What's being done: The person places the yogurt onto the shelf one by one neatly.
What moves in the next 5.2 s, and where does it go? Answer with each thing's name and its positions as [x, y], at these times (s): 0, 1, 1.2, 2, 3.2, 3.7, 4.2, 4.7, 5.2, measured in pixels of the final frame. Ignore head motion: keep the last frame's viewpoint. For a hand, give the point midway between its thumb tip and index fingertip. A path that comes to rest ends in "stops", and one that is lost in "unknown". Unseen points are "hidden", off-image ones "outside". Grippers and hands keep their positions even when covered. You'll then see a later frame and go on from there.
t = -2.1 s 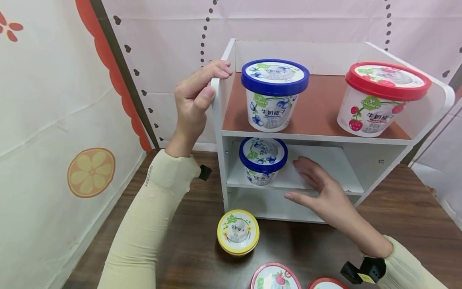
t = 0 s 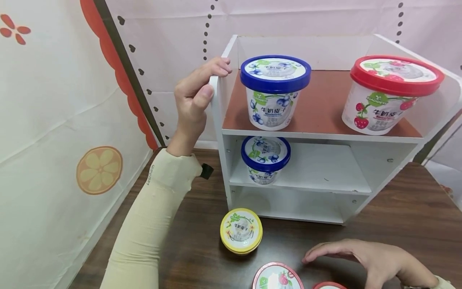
red-lidded strawberry yogurt cup: [330, 286] [330, 286] [330, 286] [337, 277] hidden hidden [359, 187] [347, 171] [344, 165]
right hand: [323, 270] [315, 285] outside [328, 275] unknown

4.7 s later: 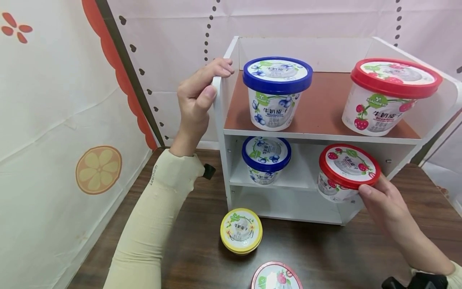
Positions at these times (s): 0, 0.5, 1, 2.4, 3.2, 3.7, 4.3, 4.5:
red-lidded strawberry yogurt cup: [347, 172] [344, 166] stops
right hand: [348, 172] [355, 170] [340, 182] [338, 206] [305, 238] [287, 262] [276, 271] [273, 276]

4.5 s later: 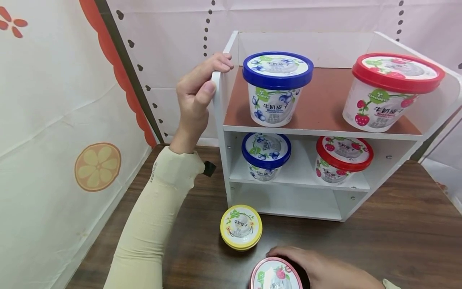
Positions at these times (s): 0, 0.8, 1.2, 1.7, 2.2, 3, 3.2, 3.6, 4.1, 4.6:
red-lidded strawberry yogurt cup: [276, 277] [282, 267] [288, 240] [291, 224] [287, 212] [277, 202] [273, 201] [272, 198] [269, 196] [269, 196]
right hand: [273, 272] [279, 259] [286, 235] [289, 224] [285, 213] [274, 200] [272, 198] [270, 195] [269, 190] [273, 192]

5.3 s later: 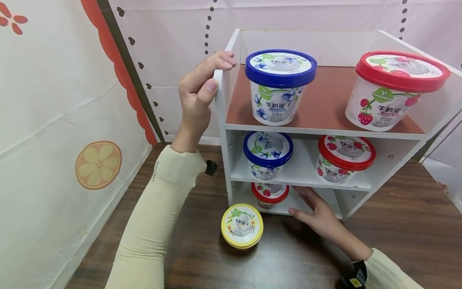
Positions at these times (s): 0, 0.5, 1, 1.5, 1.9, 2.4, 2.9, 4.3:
yellow-lidded yogurt cup: [242, 226] [242, 226] [242, 226] [242, 226] [242, 226] [242, 227] [244, 228] [281, 233]
right hand: [281, 196] [283, 211] [259, 228] [249, 230] [244, 229] [239, 227] [241, 229] [277, 232]

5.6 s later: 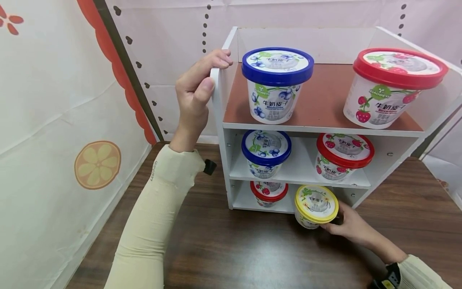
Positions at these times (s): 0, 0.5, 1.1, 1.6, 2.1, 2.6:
yellow-lidded yogurt cup: [315, 207] [317, 202] [316, 198] stops
right hand: [310, 210] [312, 203] [317, 194] [317, 195] [318, 202] [317, 205]

